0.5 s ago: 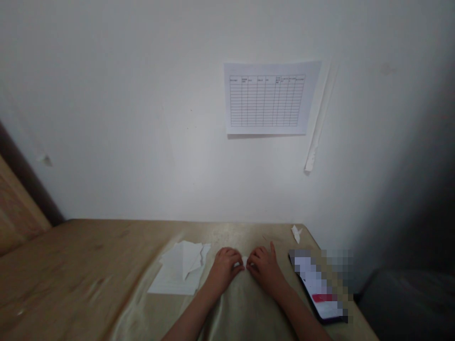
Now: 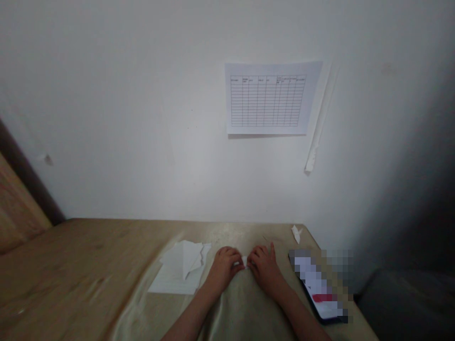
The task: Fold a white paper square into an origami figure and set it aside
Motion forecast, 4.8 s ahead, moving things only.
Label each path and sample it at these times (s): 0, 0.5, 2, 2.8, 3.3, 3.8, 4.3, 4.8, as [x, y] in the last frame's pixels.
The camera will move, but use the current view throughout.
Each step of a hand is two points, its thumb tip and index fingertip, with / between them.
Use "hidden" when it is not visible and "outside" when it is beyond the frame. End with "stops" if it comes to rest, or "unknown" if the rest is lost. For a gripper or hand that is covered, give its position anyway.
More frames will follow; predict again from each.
left hand: [243, 268]/[244, 266] [243, 264]/[243, 264] [241, 267]/[240, 264] [242, 265]/[242, 259] [239, 267]/[242, 259] [233, 268]/[242, 259] [242, 266]/[242, 261] [238, 267]/[242, 261]

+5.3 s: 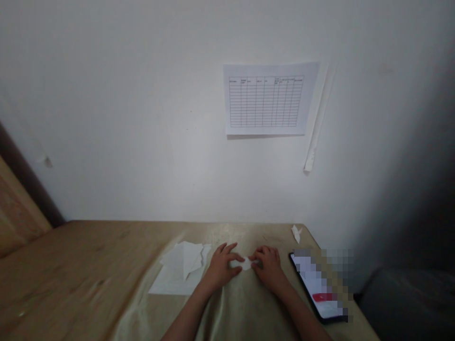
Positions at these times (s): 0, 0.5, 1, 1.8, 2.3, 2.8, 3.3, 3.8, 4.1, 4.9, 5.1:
left hand: [239, 270]/[243, 261] [235, 263]/[237, 252] [244, 272]/[242, 265] [241, 269]/[244, 264] [243, 269]/[245, 266] [242, 265]/[244, 265] [241, 263]/[242, 264] stops

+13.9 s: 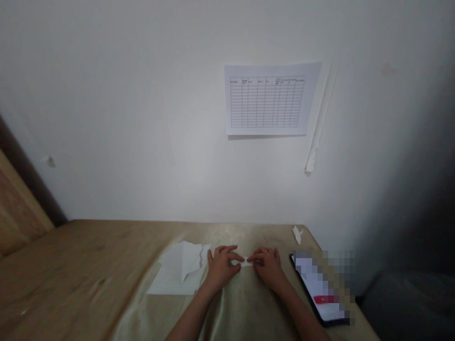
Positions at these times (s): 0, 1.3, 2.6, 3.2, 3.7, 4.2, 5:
left hand: [239, 267]/[244, 261] [239, 268]/[244, 261] [239, 263]/[237, 252] [245, 270]/[249, 259] [242, 269]/[245, 262] stops

